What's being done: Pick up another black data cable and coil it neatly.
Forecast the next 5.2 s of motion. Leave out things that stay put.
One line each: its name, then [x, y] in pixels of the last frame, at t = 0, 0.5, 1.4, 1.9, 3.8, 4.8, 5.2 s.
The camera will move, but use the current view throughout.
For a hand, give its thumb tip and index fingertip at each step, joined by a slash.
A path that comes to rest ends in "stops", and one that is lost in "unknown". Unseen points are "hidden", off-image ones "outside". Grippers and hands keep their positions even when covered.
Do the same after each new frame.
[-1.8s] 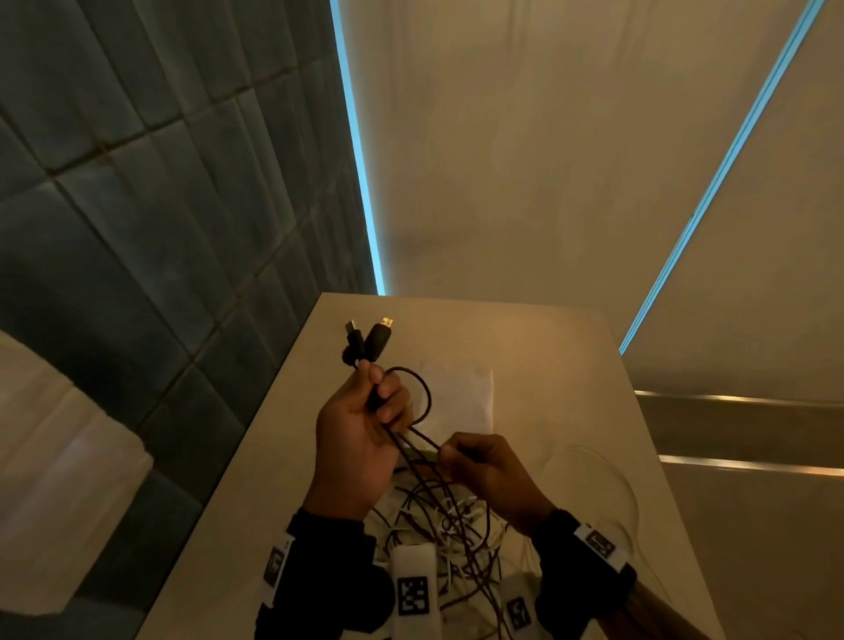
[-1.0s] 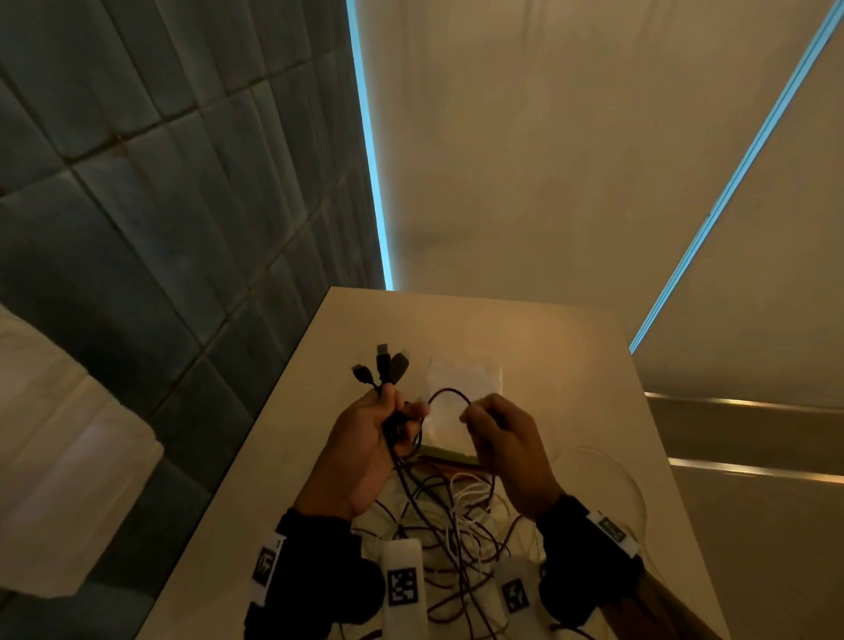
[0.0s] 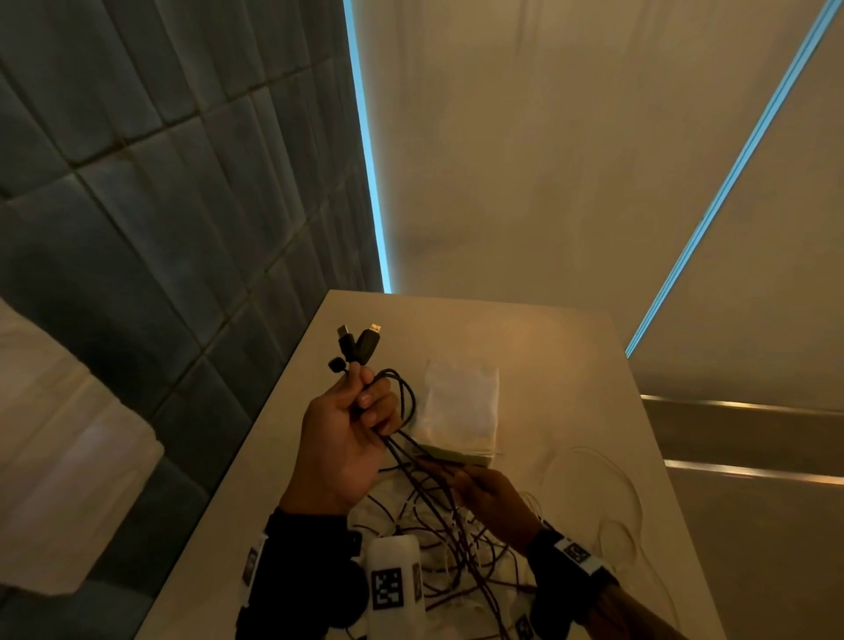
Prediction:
bunch of black data cables: [376, 422] [398, 428] [371, 424] [380, 430] hidden [526, 443] [396, 417]
left hand: [359, 365]/[368, 381] [383, 387]/[406, 382] [349, 366]/[363, 385] [365, 382]/[382, 399] unknown
right hand: [454, 471]/[456, 497] [427, 407]/[425, 419] [440, 472]/[433, 484] [430, 389]/[436, 403] unknown

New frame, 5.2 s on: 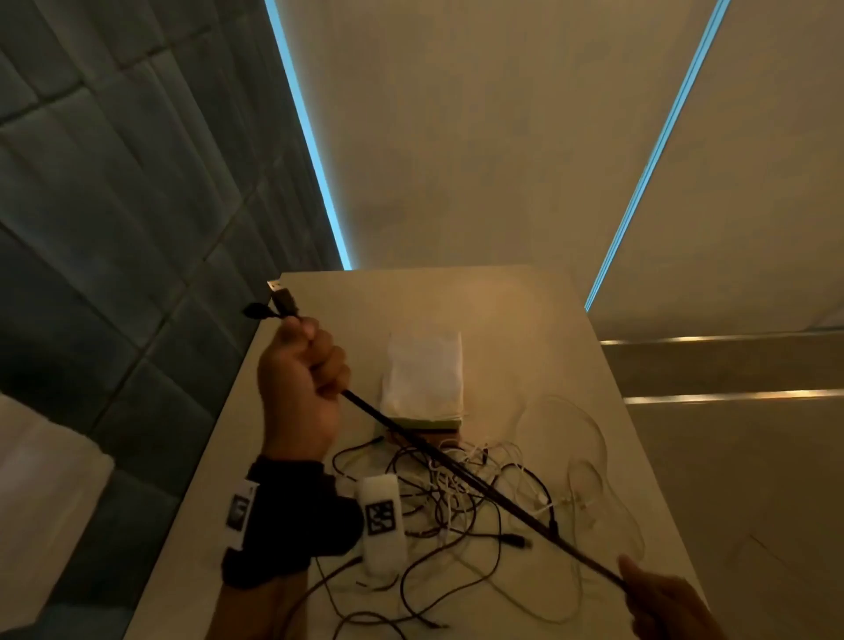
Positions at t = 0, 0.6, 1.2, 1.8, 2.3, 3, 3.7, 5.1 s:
bunch of black data cables: [350, 395] [355, 427] [375, 424] [388, 427] [375, 414] [330, 422] [363, 405] [330, 422]
black data cable: [527, 472] [527, 472] [501, 463] [422, 396] [396, 412] [377, 424] [392, 408] [346, 390]
left hand: [312, 324]/[314, 339] [328, 339]/[338, 362] [356, 345]/[376, 362] [385, 352]/[394, 367] [348, 338]/[370, 369] [288, 332]/[312, 361] [333, 333]/[352, 363] [300, 343]/[332, 365]
right hand: [633, 582]/[641, 610] [556, 550]/[555, 556] [496, 452]/[508, 451] [430, 405]/[435, 420] [412, 410]/[417, 432] [431, 431]/[437, 452] [396, 407]/[401, 425] [350, 376]/[364, 410]

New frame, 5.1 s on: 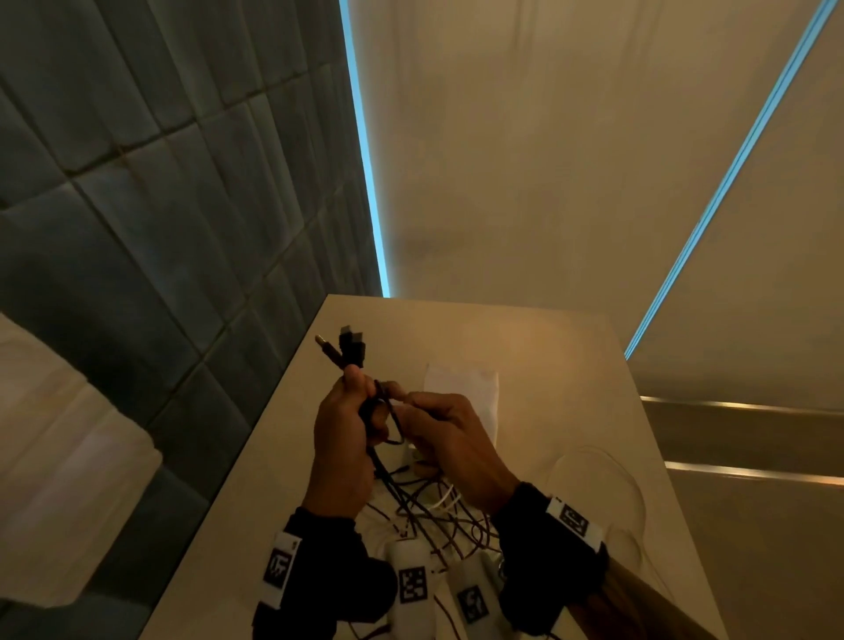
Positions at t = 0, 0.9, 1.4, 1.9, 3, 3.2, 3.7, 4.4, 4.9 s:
bunch of black data cables: [373, 449] [361, 432] [378, 440] [377, 433] [378, 447] [368, 440] [357, 442] [374, 448] [363, 432]
black data cable: [394, 420] [388, 390] [401, 400] [403, 394] [391, 400] [393, 396] [380, 394] [392, 414] [389, 387]
left hand: [354, 368]/[381, 392] [321, 360]/[330, 383] [359, 367]/[375, 392] [353, 358]/[367, 387] [361, 371]/[380, 395] [342, 361]/[354, 389] [331, 362]/[342, 394] [361, 372]/[379, 397] [331, 352]/[348, 379]
right hand: [399, 406]/[412, 442] [439, 468]/[429, 480] [411, 405]/[408, 420] [412, 441]/[420, 465] [397, 424]/[396, 435] [405, 446]/[404, 462] [426, 472]/[431, 497] [399, 399]/[400, 414] [429, 448]/[431, 472]

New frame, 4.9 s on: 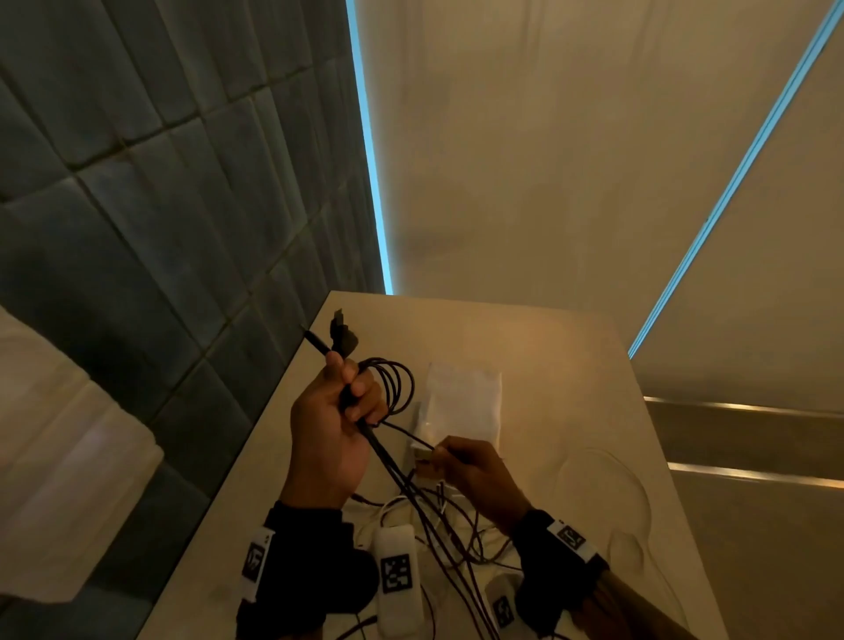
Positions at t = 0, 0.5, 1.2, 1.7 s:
right hand: [432, 448]/[434, 472] [461, 478]/[459, 501] [409, 435]/[410, 453] [427, 469]/[430, 493]

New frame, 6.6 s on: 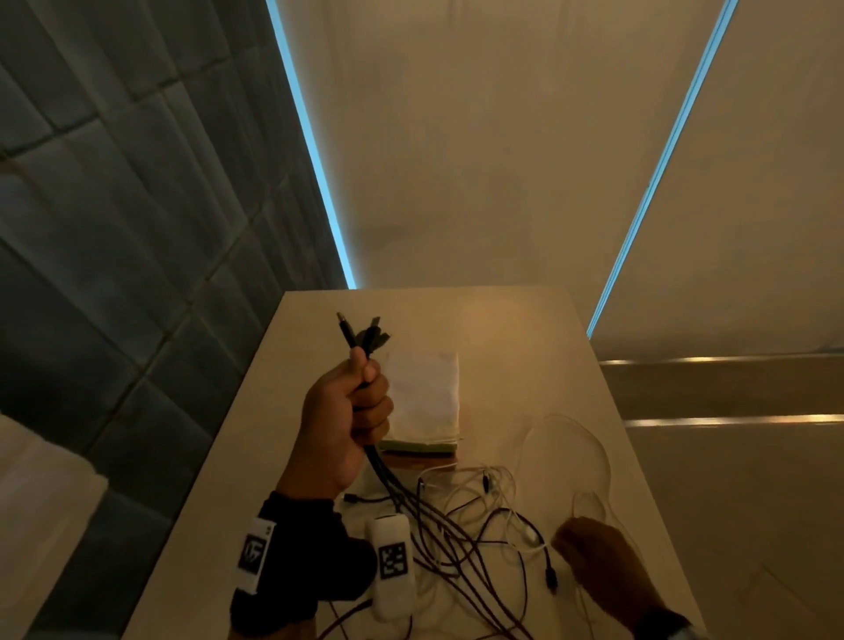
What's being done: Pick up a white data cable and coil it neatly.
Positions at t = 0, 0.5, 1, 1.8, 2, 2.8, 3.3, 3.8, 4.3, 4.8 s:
bunch of black data cables: hidden [378, 451] [413, 454] [352, 438] [331, 441] [331, 441] [313, 451] [325, 461] [328, 445] [316, 438]
white data cable: [477, 499] [477, 499] [440, 394] [396, 440] [385, 447] [372, 441] [371, 451] [343, 391] [363, 395] [350, 396]

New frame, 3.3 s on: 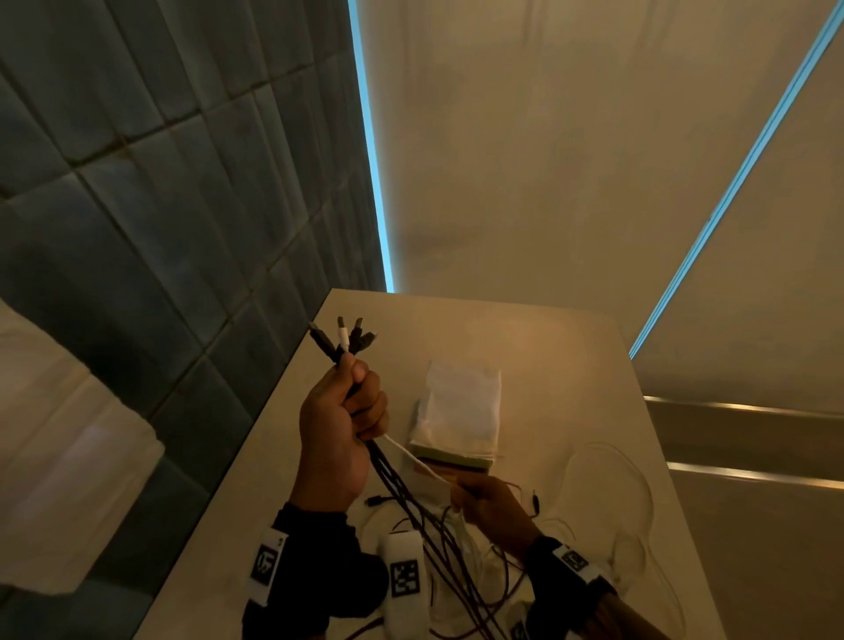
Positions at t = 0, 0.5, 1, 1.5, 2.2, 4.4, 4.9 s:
bunch of black data cables: [372, 449] [377, 460] [387, 445] [376, 436] [391, 439] hidden [459, 434]
white data cable: [411, 457] [395, 393] [411, 400] [396, 399] [399, 398] hidden [471, 452]
left hand: [351, 357]/[361, 383] [369, 377]/[387, 395] [368, 361]/[379, 386] [357, 358]/[368, 382] [372, 359]/[398, 375] unknown
right hand: [453, 488]/[457, 510] [425, 407]/[423, 423] [425, 458]/[424, 480] [452, 480]/[441, 499] [410, 436]/[410, 458] unknown

